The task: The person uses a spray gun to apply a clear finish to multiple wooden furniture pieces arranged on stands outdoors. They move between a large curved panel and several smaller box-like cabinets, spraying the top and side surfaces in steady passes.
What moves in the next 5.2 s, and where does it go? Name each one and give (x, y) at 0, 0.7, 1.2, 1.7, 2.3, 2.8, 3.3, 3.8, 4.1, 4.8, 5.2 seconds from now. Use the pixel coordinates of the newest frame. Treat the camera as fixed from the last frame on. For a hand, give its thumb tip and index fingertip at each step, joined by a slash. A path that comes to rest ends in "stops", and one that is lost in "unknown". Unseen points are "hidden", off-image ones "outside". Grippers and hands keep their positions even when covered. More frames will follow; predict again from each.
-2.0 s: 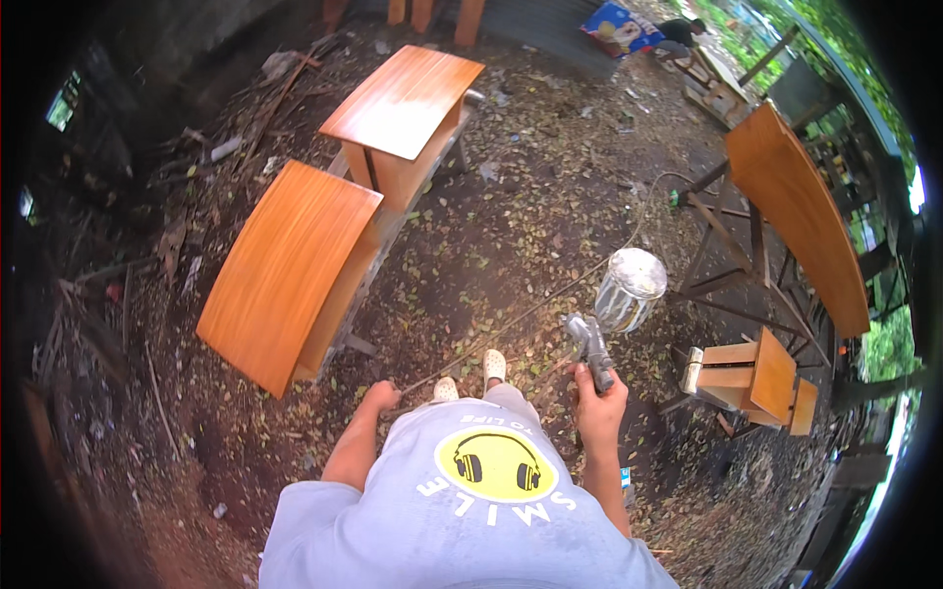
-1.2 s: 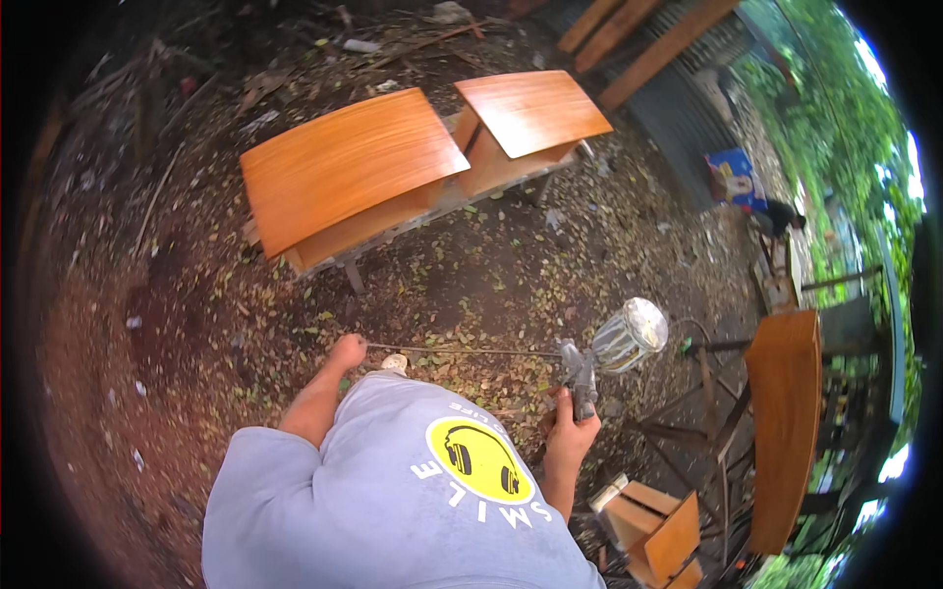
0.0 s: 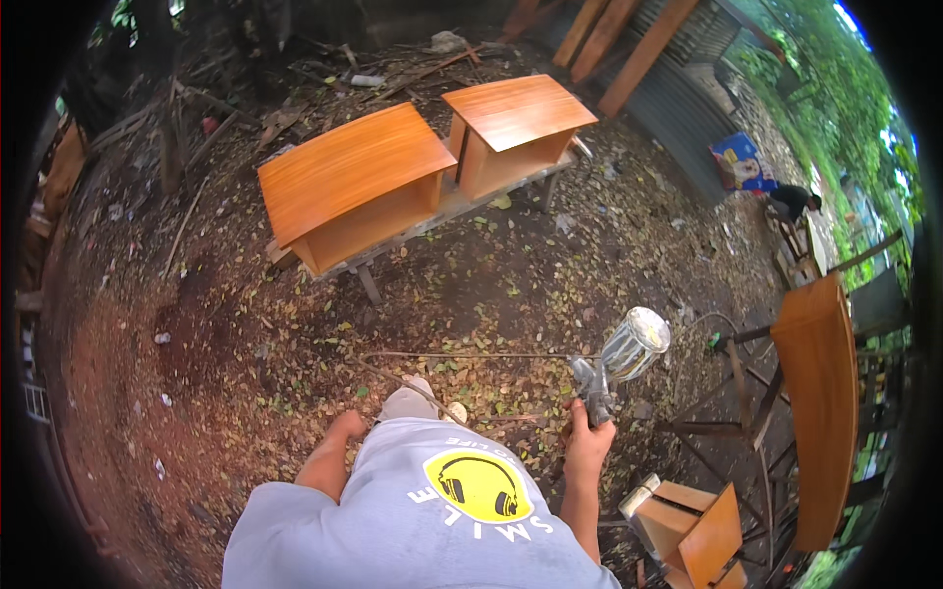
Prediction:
metal spray gun with paint cup: (613, 364) (552, 359) (563, 357) (565, 370) (568, 376) (556, 362) (552, 354) (552, 369) (575, 383) (552, 364) (550, 359)
tan air hose: (457, 355) (450, 353) (436, 354) (442, 353) (439, 353) (441, 354) (463, 350) (455, 366) (474, 366) (447, 362) (433, 356)
left hand: (367, 426)/(358, 425) (375, 391)/(370, 390) (340, 402)/(337, 407) (365, 399)/(359, 401) (381, 399)/(378, 402) (373, 405)/(368, 406) (425, 378)/(423, 375) (518, 442)/(535, 435) (533, 443)/(548, 434) (519, 425)/(530, 419) (518, 421)/(528, 415)
right hand: (578, 400)/(571, 405) (510, 407)/(510, 410) (518, 400)/(518, 403) (524, 411)/(520, 414) (529, 412)/(522, 414) (520, 406)/(513, 409) (509, 401)/(508, 403) (500, 431)/(512, 412) (511, 434)/(522, 422) (499, 423)/(510, 410) (498, 420)/(508, 407)

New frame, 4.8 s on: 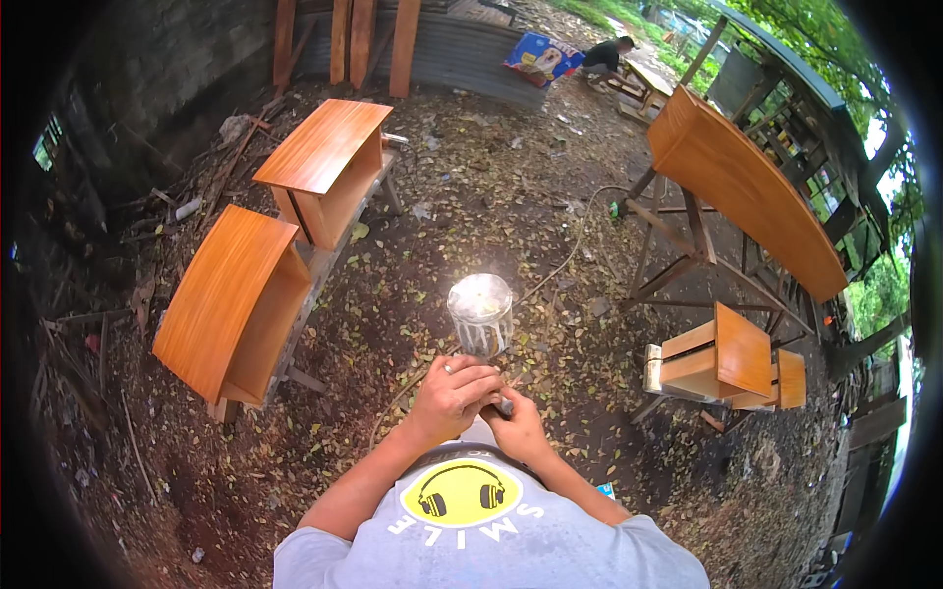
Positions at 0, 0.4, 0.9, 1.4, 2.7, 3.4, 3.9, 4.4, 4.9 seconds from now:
metal spray gun with paint cup: (482, 330) (477, 327) (436, 319) (440, 232) (472, 283) (569, 266) (594, 234) (559, 138) (562, 117)
tan air hose: (402, 392) (389, 396) (363, 423) (462, 408) (447, 440) (447, 424) (453, 390) (440, 321) (448, 289)
left hand: (495, 396)/(498, 385) (491, 393)/(494, 384) (477, 376)/(467, 361) (461, 439)/(452, 433) (416, 499)/(416, 501) (402, 458)/(401, 458) (401, 419)/(399, 422) (396, 337)/(394, 342) (408, 307)/(405, 314)
right hand: (481, 406)/(481, 390) (478, 405)/(478, 389) (467, 386)/(470, 386) (447, 271)/(438, 283) (494, 330)/(489, 337) (566, 311)/(560, 318) (580, 263)/(575, 272) (551, 161)/(545, 169) (554, 136)/(550, 142)

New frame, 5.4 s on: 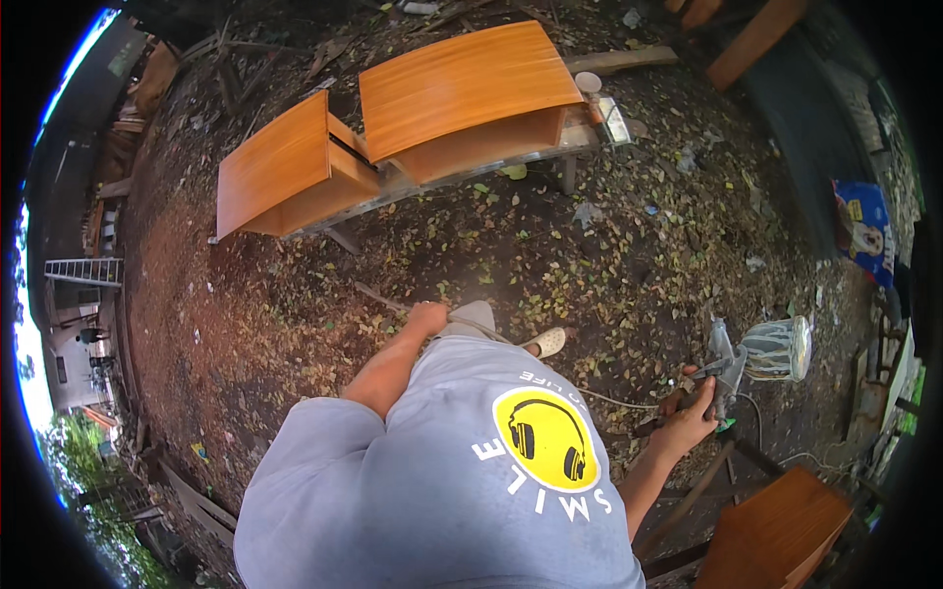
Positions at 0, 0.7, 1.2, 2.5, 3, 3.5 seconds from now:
metal spray gun with paint cup: (744, 359) (752, 341) (772, 403) (866, 409) (867, 433) (871, 449)
tan air hose: (479, 328) (484, 324) (577, 316) (883, 426) (873, 455) (855, 446)
left hand: (441, 317)/(440, 317) (449, 320)/(446, 320) (538, 285)/(538, 271) (861, 392)/(865, 394) (866, 423)/(868, 432) (875, 434)/(876, 439)
right hand: (713, 379)/(697, 375) (720, 369)/(714, 356) (735, 415)/(728, 409) (850, 393)/(850, 393) (858, 413)/(857, 419) (868, 426)/(865, 432)

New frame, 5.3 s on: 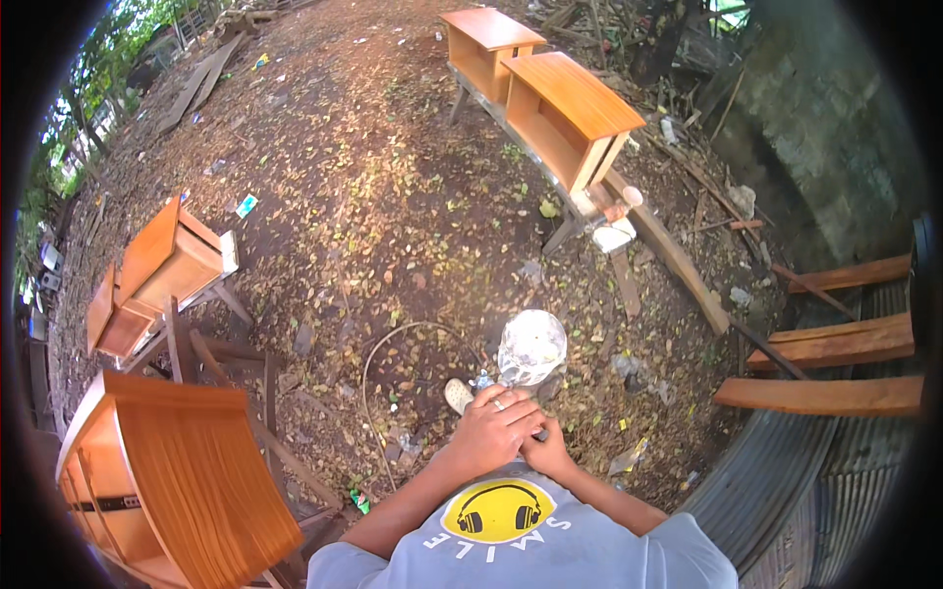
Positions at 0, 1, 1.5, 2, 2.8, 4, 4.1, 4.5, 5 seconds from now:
metal spray gun with paint cup: (525, 361) (547, 112) (498, 136) (534, 126) (537, 125) (513, 113) (514, 114) (539, 140) (535, 147)
tan air hose: (386, 339) (415, 245) (378, 174) (420, 190) (423, 228) (417, 224) stops
left hand: (529, 429)/(538, 419) (328, 274)/(326, 278) (358, 102)/(350, 111) (401, 124)/(394, 130) (426, 178)/(420, 181) stops
right hand: (512, 435)/(518, 425) (515, 130)/(513, 130) (469, 143)/(476, 145) (519, 133)/(512, 137) (527, 131)/(528, 138) (507, 119)/(509, 126) (508, 120)/(510, 126) (530, 145)/(532, 154) (523, 152)/(528, 162)

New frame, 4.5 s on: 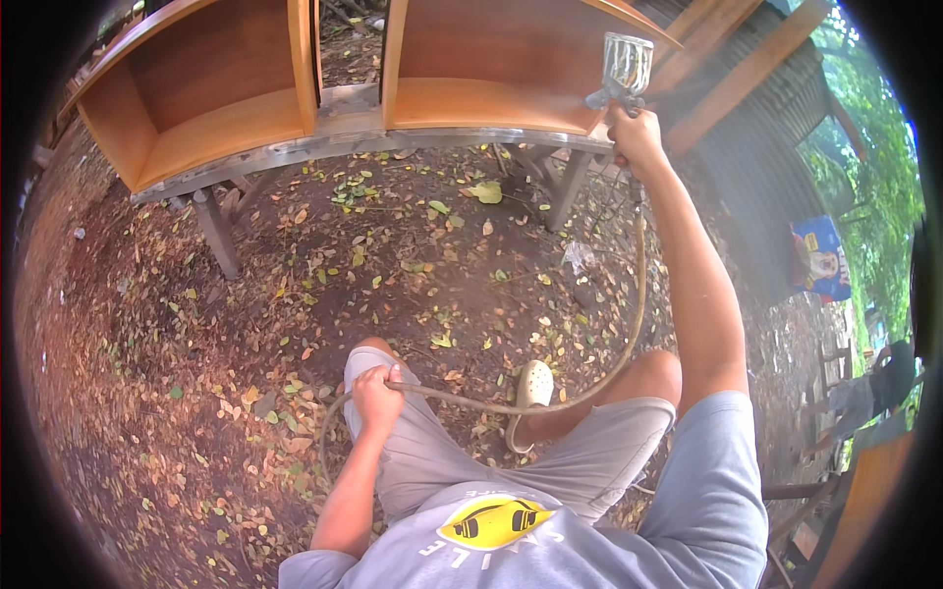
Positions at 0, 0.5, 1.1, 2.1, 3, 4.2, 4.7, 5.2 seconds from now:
metal spray gun with paint cup: (623, 82) (633, 100) (548, 113) (588, 149) (609, 149) (663, 121) (577, 71) (663, 110)
tan air hose: (553, 408) (559, 413) (543, 422) (543, 392) (533, 372) (493, 347) (491, 349) (513, 345)
left hand: (396, 367)/(388, 386) (400, 366)/(390, 383) (402, 369)/(393, 384) (592, 221)/(595, 206) (527, 291)/(521, 265) (402, 403)/(389, 418) (408, 400)/(396, 413) (410, 400)/(397, 414)
right hand: (609, 102)/(612, 116) (619, 123)/(618, 133) (534, 153)/(533, 169) (578, 203)/(572, 210) (584, 203)/(574, 201) (617, 131)/(610, 135) (550, 110)/(540, 113) (624, 125)/(620, 125)

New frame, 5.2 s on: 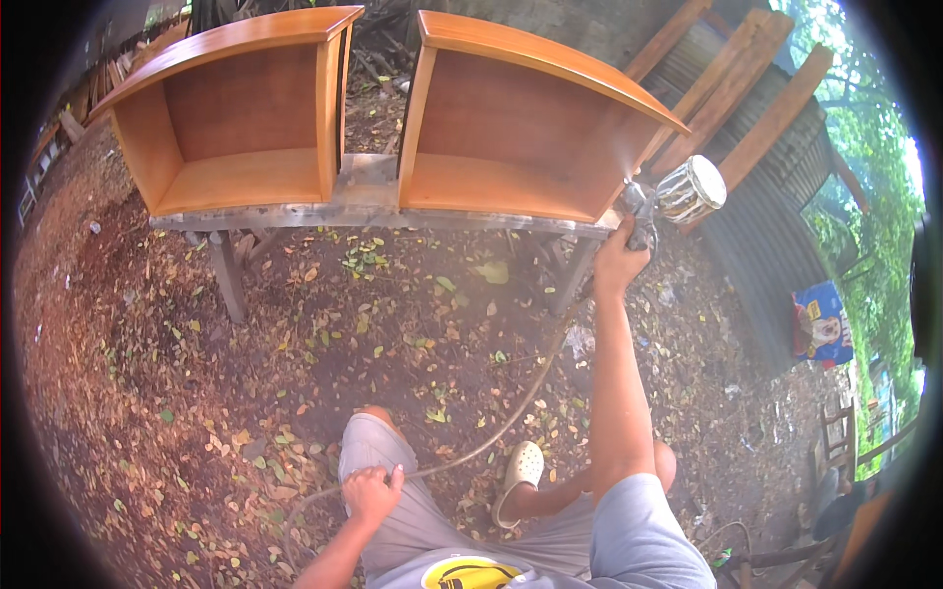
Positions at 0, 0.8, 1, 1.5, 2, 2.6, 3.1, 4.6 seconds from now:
metal spray gun with paint cup: (666, 200) (605, 175) (638, 189) (580, 175) (629, 193) (551, 179) (642, 199) (590, 208)
tan air hose: (504, 427) (496, 431) (501, 429) (499, 427) (506, 428) (499, 438) (530, 439) (484, 422)
right hand: (627, 217)/(623, 217) (569, 209)/(564, 215) (603, 215)/(600, 215) (551, 216)/(547, 215) (595, 220)/(595, 218) (533, 220)/(527, 226) (612, 220)/(613, 220) (552, 241)/(541, 244)

